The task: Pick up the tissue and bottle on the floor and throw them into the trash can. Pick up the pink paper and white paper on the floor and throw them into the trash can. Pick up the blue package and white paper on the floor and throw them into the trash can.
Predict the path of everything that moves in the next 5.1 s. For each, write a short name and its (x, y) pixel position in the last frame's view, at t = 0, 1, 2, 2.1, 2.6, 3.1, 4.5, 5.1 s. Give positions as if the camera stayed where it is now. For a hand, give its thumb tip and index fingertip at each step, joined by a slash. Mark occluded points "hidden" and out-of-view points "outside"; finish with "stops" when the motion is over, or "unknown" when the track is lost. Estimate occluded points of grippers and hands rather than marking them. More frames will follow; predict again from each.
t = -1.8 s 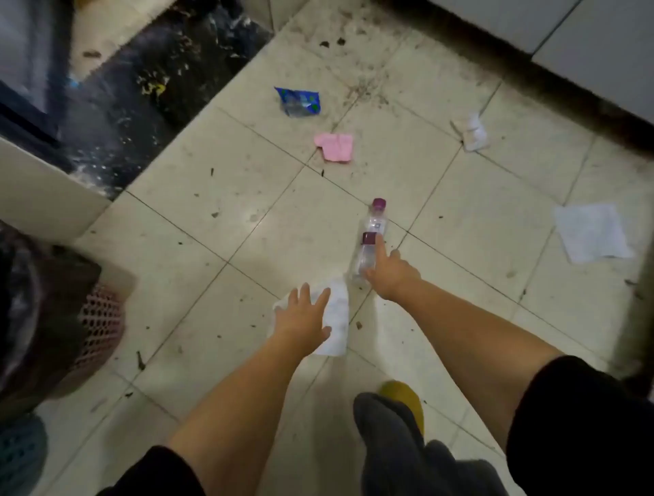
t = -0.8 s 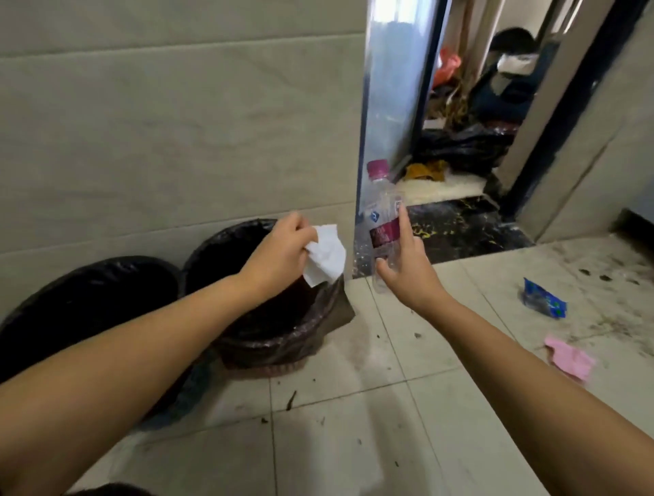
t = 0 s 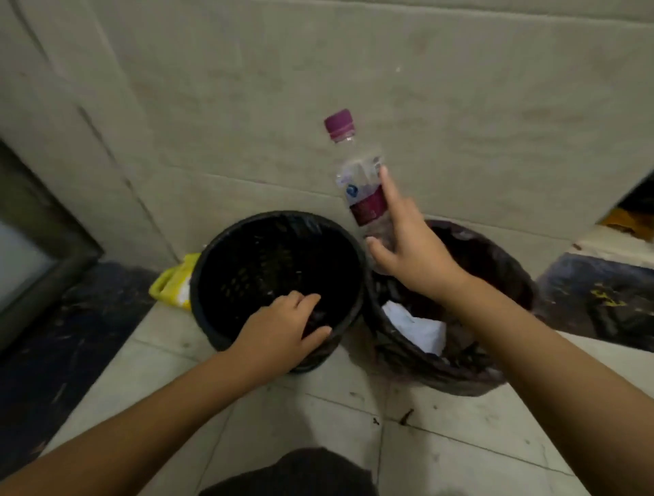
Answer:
pink paper: outside outside outside outside outside outside (388, 335) (388, 335)
left hand: (334, 321)/(323, 289) (300, 303)/(280, 310) outside outside outside outside (646, 310)/(649, 295) outside
right hand: (364, 237)/(383, 163) (283, 268)/(285, 248) outside outside outside outside outside outside

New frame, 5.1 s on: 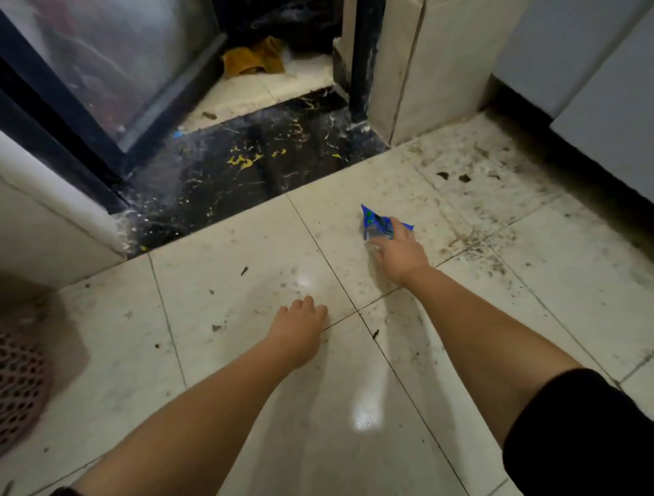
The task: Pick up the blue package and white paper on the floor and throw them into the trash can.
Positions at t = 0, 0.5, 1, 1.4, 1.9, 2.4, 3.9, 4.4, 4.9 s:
blue package: (382, 226) (397, 230) outside outside outside outside outside outside hidden
left hand: (309, 328)/(317, 309) (310, 334)/(320, 306) (520, 420)/(538, 386) outside outside outside outside outside unknown
right hand: (378, 250)/(371, 236) (413, 234)/(414, 238) outside outside outside outside outside outside unknown

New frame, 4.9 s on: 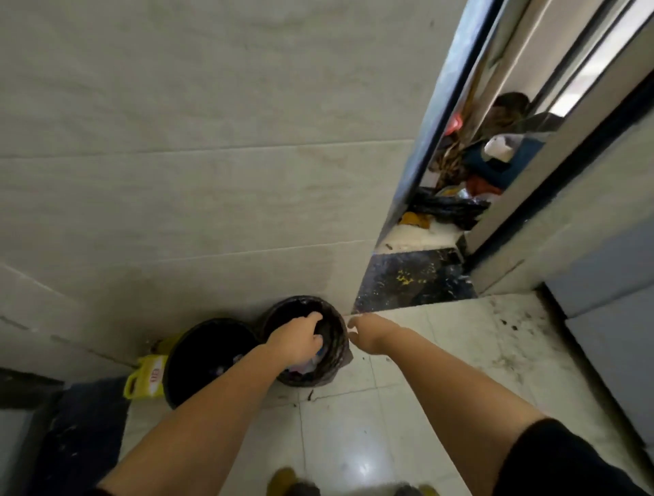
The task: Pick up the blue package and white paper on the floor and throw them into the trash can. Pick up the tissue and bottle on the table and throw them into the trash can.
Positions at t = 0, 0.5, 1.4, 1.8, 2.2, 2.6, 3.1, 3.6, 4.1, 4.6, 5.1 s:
white tissue with a smudge: hidden hidden hidden hidden hidden hidden hidden hidden outside (314, 352) (303, 351)
clear bottle with white cap: hidden hidden hidden hidden hidden hidden hidden hidden outside (416, 343) (337, 337)
left hand: (320, 334)/(322, 312) (493, 488)/(506, 453) unknown
right hand: (351, 334)/(354, 328) outside unknown

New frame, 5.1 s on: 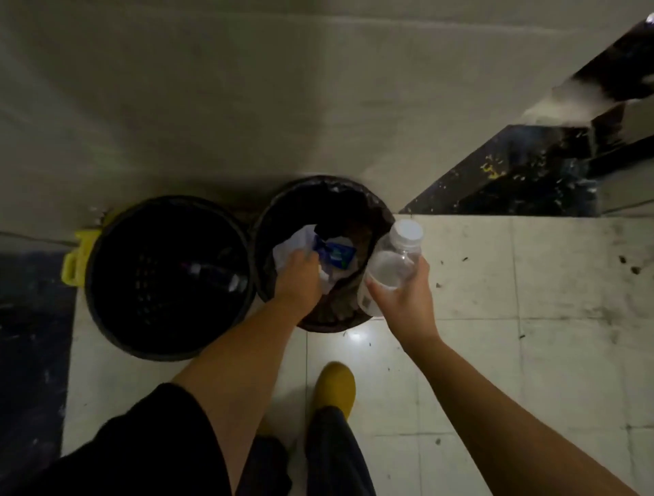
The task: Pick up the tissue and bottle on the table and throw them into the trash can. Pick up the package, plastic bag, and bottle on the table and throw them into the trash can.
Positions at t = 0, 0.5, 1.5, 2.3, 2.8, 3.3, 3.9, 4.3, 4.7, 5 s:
clear bottle with white cap: (389, 268) (320, 238) (202, 289) stops
left hand: (319, 276)/(314, 256) (249, 330)/(242, 285) (167, 351)/(164, 322) unknown
right hand: (367, 276)/(399, 249) (289, 259)/(325, 221) (200, 295)/(206, 256) unknown

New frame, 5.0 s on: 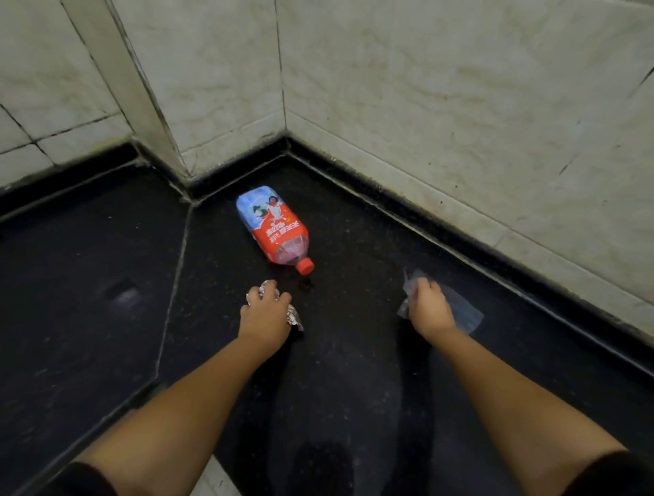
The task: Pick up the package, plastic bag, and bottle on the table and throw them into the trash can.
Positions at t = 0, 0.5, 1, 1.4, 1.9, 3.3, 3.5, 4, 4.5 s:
crumpled silver foil package: (280, 307) (228, 343) (152, 403) outside hidden hidden hidden hidden hidden
clear plastic bag: (443, 305) (314, 289) (252, 361) outside hidden hidden hidden hidden outside
red and blue bottle: (274, 227) (274, 221) (187, 294) outside hidden hidden hidden hidden hidden
left hand: (286, 320)/(285, 297) (217, 348)/(221, 326) (138, 415)/(135, 392) outside unknown
right hand: (414, 303)/(413, 297) (286, 265)/(308, 257) (216, 324)/(232, 326) outside unknown

